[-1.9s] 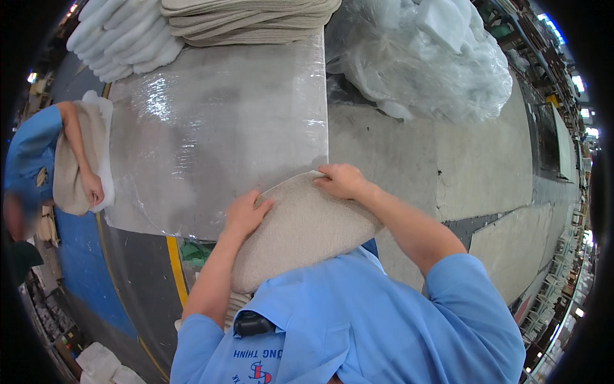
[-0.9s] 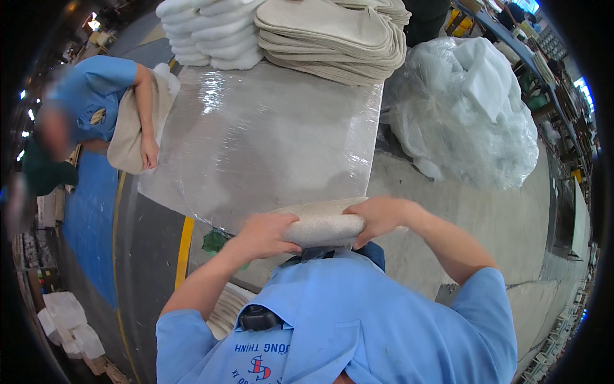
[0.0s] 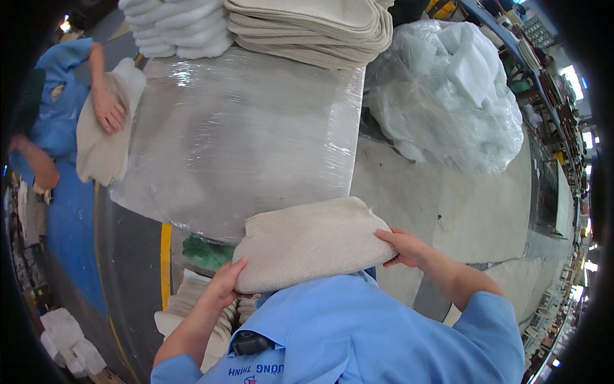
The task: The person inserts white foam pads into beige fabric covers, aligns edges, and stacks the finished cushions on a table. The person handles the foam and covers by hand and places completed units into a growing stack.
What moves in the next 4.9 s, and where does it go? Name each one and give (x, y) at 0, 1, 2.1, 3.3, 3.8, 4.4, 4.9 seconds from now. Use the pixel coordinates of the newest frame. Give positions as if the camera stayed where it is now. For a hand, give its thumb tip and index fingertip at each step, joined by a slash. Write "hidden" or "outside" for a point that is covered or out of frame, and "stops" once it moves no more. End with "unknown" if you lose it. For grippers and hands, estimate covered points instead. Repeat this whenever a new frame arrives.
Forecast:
beige fabric cushion cover with white foam pad inside: (315, 244) (307, 251) (323, 196) (347, 179) (323, 174) (348, 169) (334, 166)
left hand: (244, 259)/(249, 264) (238, 254)/(247, 257) (308, 261)/(288, 212) (350, 141)/(314, 110) (310, 98)/(274, 77) (332, 99)/(288, 76) (325, 93)/(272, 71)
right hand: (377, 229)/(377, 237) (372, 216)/(371, 217) (352, 121)/(345, 105) (307, 85)/(310, 81) (283, 83)/(284, 85) (342, 63)/(335, 54) (300, 87)/(302, 87)

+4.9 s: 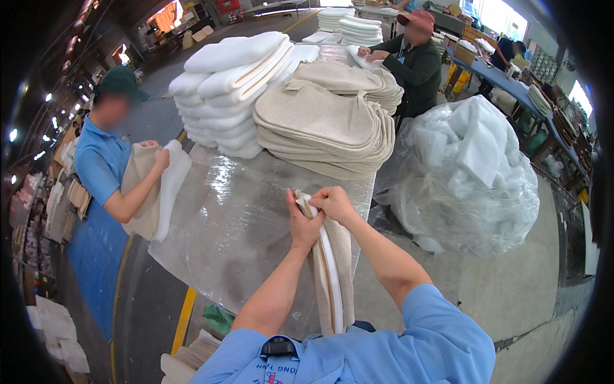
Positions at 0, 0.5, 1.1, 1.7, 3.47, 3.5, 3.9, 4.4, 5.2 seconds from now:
beige fabric cushion cover with white foam pad inside: (332, 269) (335, 269) (331, 265) (336, 269) (339, 270) (338, 269) (319, 276) (325, 262) (313, 245)
left hand: (327, 209)/(286, 188) (331, 210)/(290, 186) (325, 210)/(295, 185) (328, 211)/(322, 194) (216, 325)/(213, 323) (214, 327)/(210, 325) (297, 242)/(287, 225) (298, 209)/(305, 207) (296, 209)/(299, 205)
right hand: (309, 202)/(312, 201) (308, 200)/(304, 196) (316, 195)/(314, 195) (324, 198)/(332, 175) (327, 246)/(347, 222) (329, 246)/(348, 223) (312, 260)/(332, 230) (310, 188)/(309, 185) (306, 205)/(305, 203)

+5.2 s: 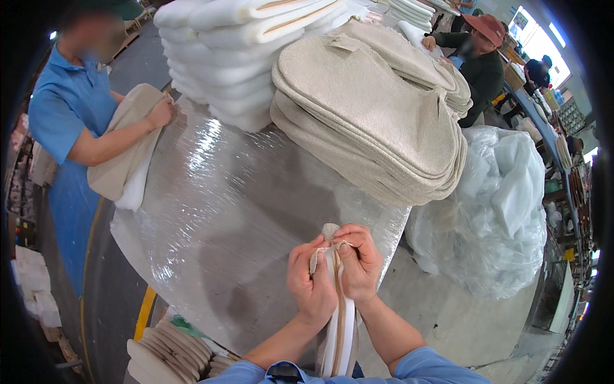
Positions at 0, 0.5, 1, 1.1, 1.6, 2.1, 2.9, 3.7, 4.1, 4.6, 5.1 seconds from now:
beige fabric cushion cover with white foam pad inside: (338, 317) (345, 322) (350, 318) (349, 312) (365, 277) (361, 287) (366, 272) (350, 267) (368, 290) (377, 283) (377, 287)
left hand: (322, 253)/(327, 245) (334, 266)/(334, 264) (356, 237)/(373, 256) (345, 229)/(364, 249) (346, 219)/(367, 242) (338, 209)/(382, 220) (371, 213)/(375, 237) (338, 218)/(361, 243) (355, 232)/(375, 253) (381, 306)/(363, 244) (358, 186)/(355, 164)
right hand: (337, 245)/(336, 244) (344, 254)/(339, 248) (357, 285)/(355, 285) (363, 288)/(357, 291) (379, 285)/(372, 288) (371, 269)/(364, 272) (381, 283)/(376, 282) (355, 302)/(353, 299) (379, 303)/(367, 305) (391, 277)/(403, 223) (419, 179)/(371, 162)

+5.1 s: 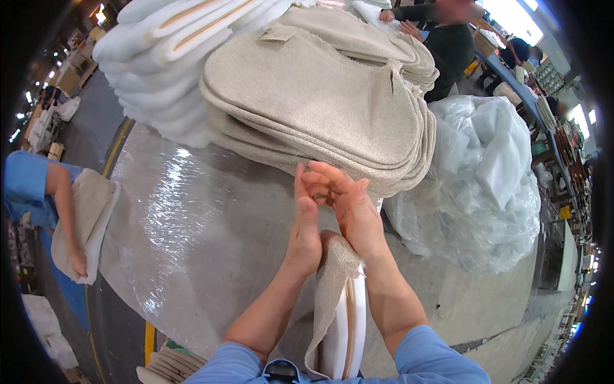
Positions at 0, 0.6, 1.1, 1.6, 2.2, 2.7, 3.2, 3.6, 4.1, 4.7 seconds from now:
beige fabric cushion cover with white foam pad inside: (339, 302) (323, 315) (333, 306) (331, 314) (321, 311) (324, 306) (319, 311) (319, 304) (339, 300) (331, 319)
left hand: (299, 195)/(303, 166) (324, 178)/(312, 159) (335, 304)/(315, 238) (314, 266)/(316, 255) (321, 289)/(308, 287) (292, 210)/(316, 211) (349, 245)/(361, 249) (297, 210)/(327, 222) (337, 220)/(356, 248) (341, 242)/(352, 250)
right hand: (372, 176)/(317, 163) (360, 236)/(333, 178) (332, 282)/(329, 234) (318, 267)/(324, 262) (310, 279)/(310, 271) (323, 284)/(321, 283) (324, 303)/(323, 302) (331, 309)/(326, 307) (361, 308)/(350, 311) (351, 293)/(338, 294)

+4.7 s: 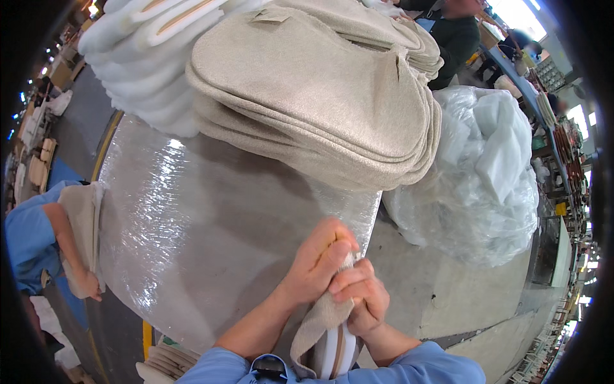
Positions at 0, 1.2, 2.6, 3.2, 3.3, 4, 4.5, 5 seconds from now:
beige fabric cushion cover with white foam pad inside: (329, 324) (335, 318) (333, 315) (350, 322) (356, 321) (320, 310) (276, 333) (318, 337)
left hand: (340, 242)/(351, 249) (325, 164)/(350, 173) (336, 284)/(332, 278) (343, 209)/(376, 207) (366, 222)/(393, 215) (235, 218)/(249, 205) (168, 347)/(176, 331) (299, 381)/(272, 352)
right hand: (350, 298)/(336, 297) (391, 232)/(343, 161) (335, 268)/(335, 258) (361, 283)/(352, 283) (366, 285)/(356, 285) (385, 341)/(365, 332) (399, 287)/(362, 283) (396, 249)/(353, 256)

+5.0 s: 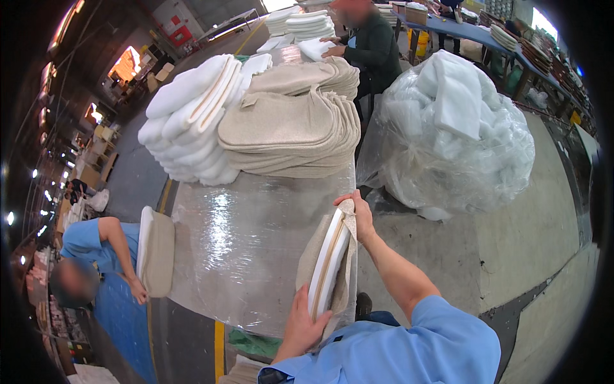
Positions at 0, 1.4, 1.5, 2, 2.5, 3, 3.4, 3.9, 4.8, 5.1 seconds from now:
beige fabric cushion cover with white foam pad inside: (328, 264) (335, 256) (336, 256) (341, 252) (331, 259) (313, 264) (310, 265) (307, 272) (302, 273) (301, 269)
left hand: (327, 314)/(301, 286) (327, 307)/(310, 278) (330, 308)/(312, 279) (330, 301)/(315, 273) (317, 302)/(309, 276) (308, 310)/(301, 292) (308, 311)/(300, 294) (307, 314)/(296, 299) (308, 324)/(288, 304) (306, 313)/(288, 294)
right hand: (357, 188)/(336, 204) (347, 191)/(337, 203) (343, 194)/(337, 207) (354, 186)/(339, 200) (345, 190)/(329, 203) (331, 198)/(310, 211) (323, 201)/(303, 214) (316, 227)/(305, 236) (310, 220)/(292, 228) (316, 249)/(307, 255)

